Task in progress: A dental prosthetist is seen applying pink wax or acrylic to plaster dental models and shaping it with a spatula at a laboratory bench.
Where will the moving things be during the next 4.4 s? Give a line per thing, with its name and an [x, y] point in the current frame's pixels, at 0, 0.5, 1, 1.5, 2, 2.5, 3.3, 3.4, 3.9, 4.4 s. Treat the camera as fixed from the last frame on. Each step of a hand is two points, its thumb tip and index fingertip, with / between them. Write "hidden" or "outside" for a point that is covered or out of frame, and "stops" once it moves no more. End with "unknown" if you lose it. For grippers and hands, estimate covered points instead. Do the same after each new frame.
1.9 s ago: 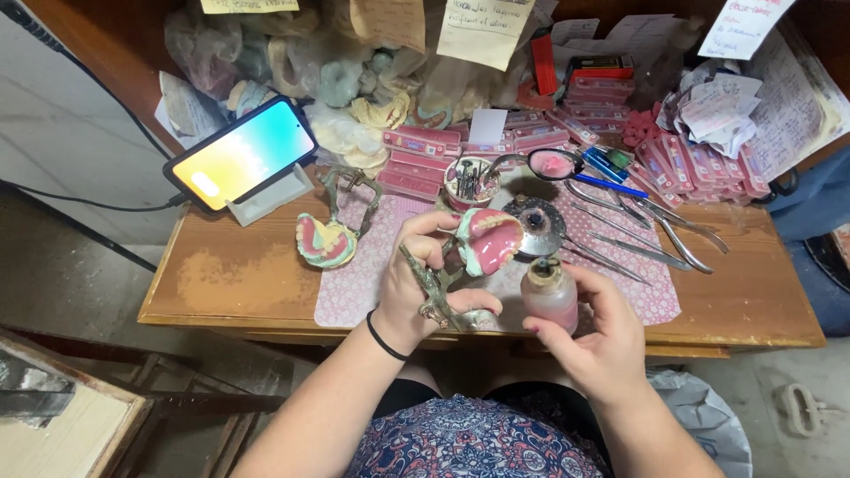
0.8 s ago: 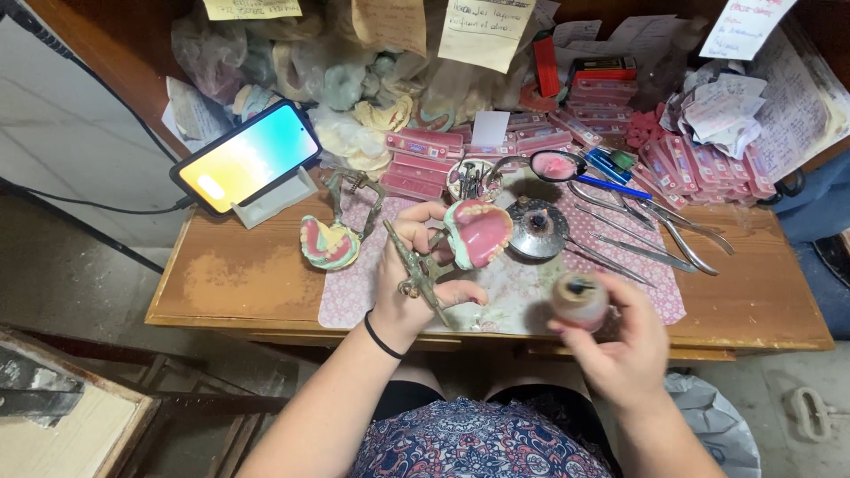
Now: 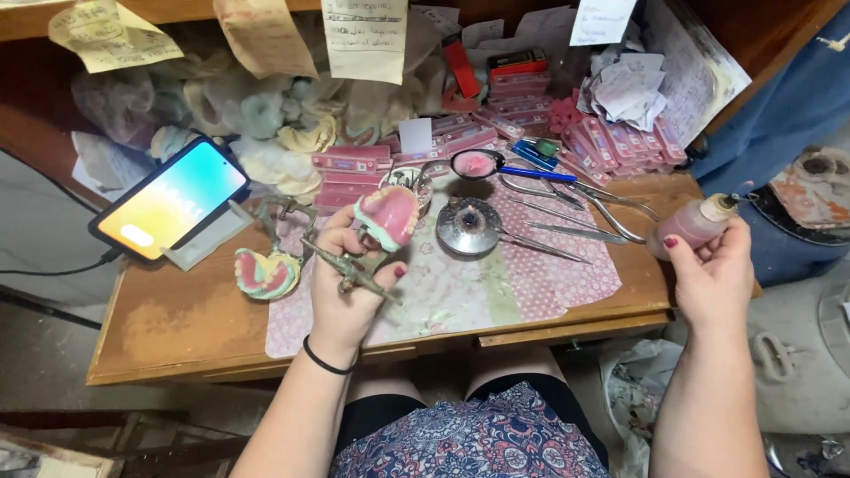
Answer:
upper denture model on metal articulator arm: [381, 228] [279, 302] [168, 440] outside [200, 466] [266, 465] outside outside [303, 384] [313, 370]
lower denture model on metal articulator frame: [270, 264] [270, 264] [270, 264] [270, 264] [271, 257] [359, 340] [433, 371] [428, 398] [427, 424] [408, 435]
plastic torch bottle with pink liquid: [691, 228] [669, 235] stops
left hand: [399, 268]/[361, 246] [326, 348]/[308, 341] outside/[185, 425] outside outside/[185, 461] outside/[239, 431] outside/[309, 420] outside/[279, 428] [334, 398]/[314, 331] [329, 377]/[313, 310]
right hand: [672, 238]/[705, 218] [472, 350]/[496, 279] [341, 331]/[375, 252] [304, 279]/[289, 257] [294, 234]/[292, 229] [360, 256]/[342, 288] [420, 278]/[393, 312] [414, 306]/[393, 341] [421, 302]/[374, 338] [418, 329]/[366, 351]

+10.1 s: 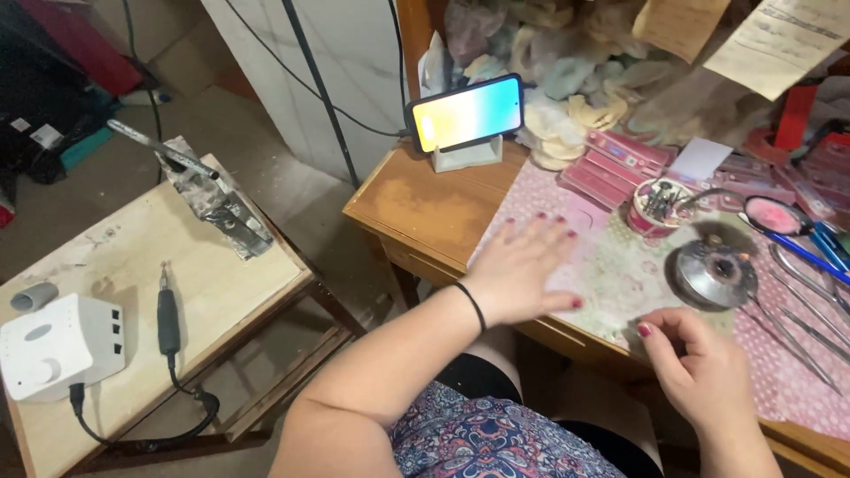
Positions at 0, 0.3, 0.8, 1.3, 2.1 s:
left hand: [583, 300]/[579, 232] [454, 216]/[419, 177] [306, 308]/[318, 308] [302, 308]/[343, 249] [322, 373]/[314, 357]
right hand: [648, 332]/[645, 332] [648, 332]/[647, 332] [640, 331]/[636, 326] [380, 264]/[384, 228] [465, 294]/[464, 250]

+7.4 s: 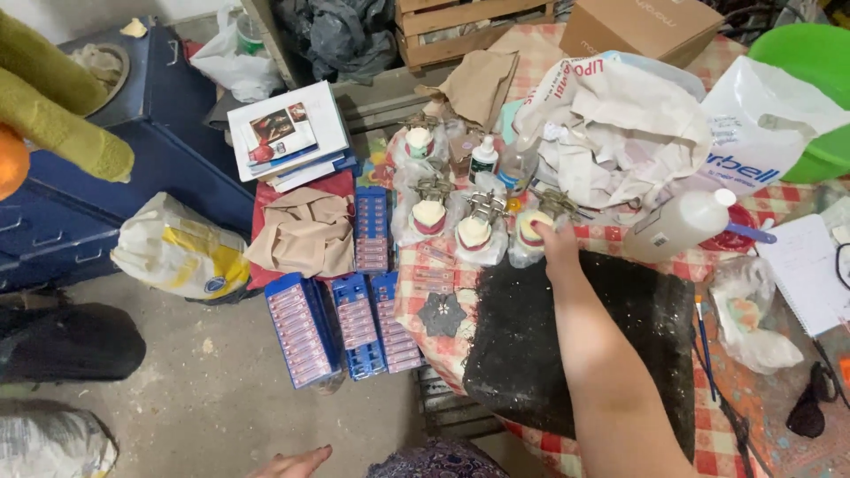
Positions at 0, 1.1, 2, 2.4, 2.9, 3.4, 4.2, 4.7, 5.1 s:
articulator with cream plaster dental casts: [538, 220] outside outside outside outside outside outside stops
translucent plastic bag: [526, 251] outside outside outside outside outside hidden hidden outside
left hand: [331, 440]/[290, 457] outside outside outside outside outside outside outside outside
right hand: [535, 222]/[544, 217] outside outside outside outside outside unknown

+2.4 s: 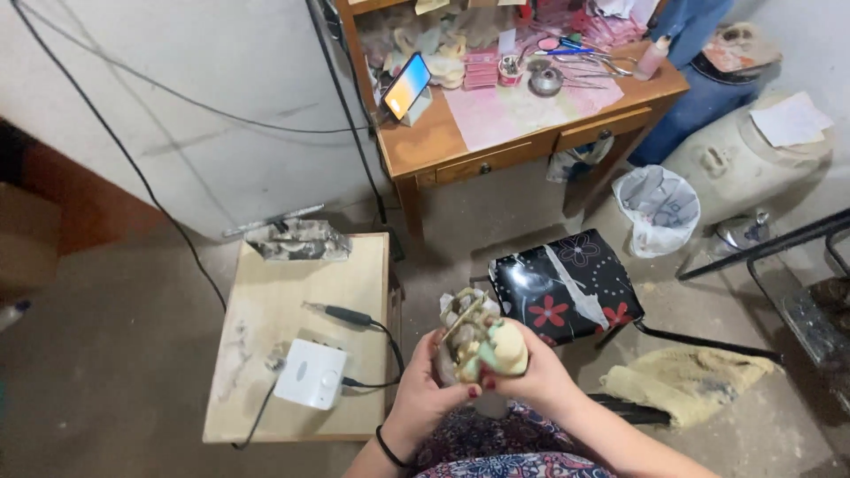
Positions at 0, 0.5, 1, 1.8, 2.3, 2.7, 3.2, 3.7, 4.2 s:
articulator with cream plaster dental casts: [486, 343] [459, 237] [461, 105] stops
translucent plastic bag: [458, 309] [366, 299] [384, 230] [412, 170] [410, 172] [446, 174] [549, 174] [585, 155] [565, 140]
white paper note: hidden [364, 342] [372, 267] hidden hidden hidden [555, 187] [575, 157] [580, 129]
left hand: [481, 388]/[455, 332] [349, 332]/[334, 300] [356, 258]/[347, 245] [395, 208]/[402, 191] [398, 209]/[392, 203] [430, 200]/[413, 197] [550, 198]/[550, 192] [571, 160]/[568, 152] [549, 144]/[539, 138]
right hand: [486, 383]/[487, 325] [463, 252]/[457, 237] [458, 123]/[468, 98] [425, 164]/[416, 167] [444, 128]/[410, 149] [458, 143]/[453, 143] [550, 149]/[539, 132] [589, 168]/[576, 152] [584, 125]/[577, 118]

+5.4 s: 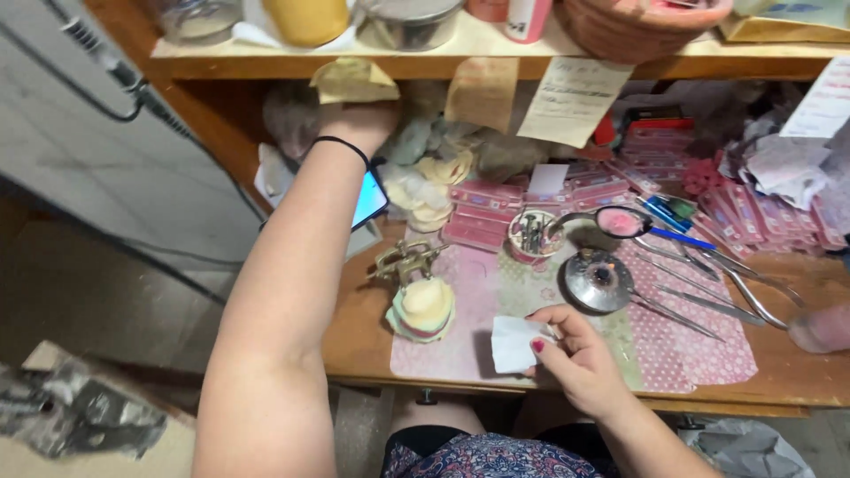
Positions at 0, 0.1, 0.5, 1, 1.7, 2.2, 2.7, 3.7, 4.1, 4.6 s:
white paper note: [519, 344] [518, 344] [517, 338] [528, 333] [480, 357] [527, 362] [529, 347] [543, 342] [547, 351] [506, 228]
left hand: [406, 84]/[399, 51] [420, 76]/[415, 45] [439, 91]/[435, 73] [402, 116]/[393, 112] [483, 356]/[465, 318] [525, 380]/[519, 323] [502, 342]/[472, 349] [510, 346]/[512, 322] [515, 360]/[518, 326] [465, 225]/[491, 209]
right hand: [536, 345]/[530, 326] [536, 343]/[531, 325] [536, 338]/[530, 322] [543, 335]/[550, 327] [489, 401]/[497, 364] [537, 336]/[552, 312] [543, 355]/[551, 324] [583, 346]/[585, 320] [586, 351]/[593, 323] [592, 354]/[602, 313]

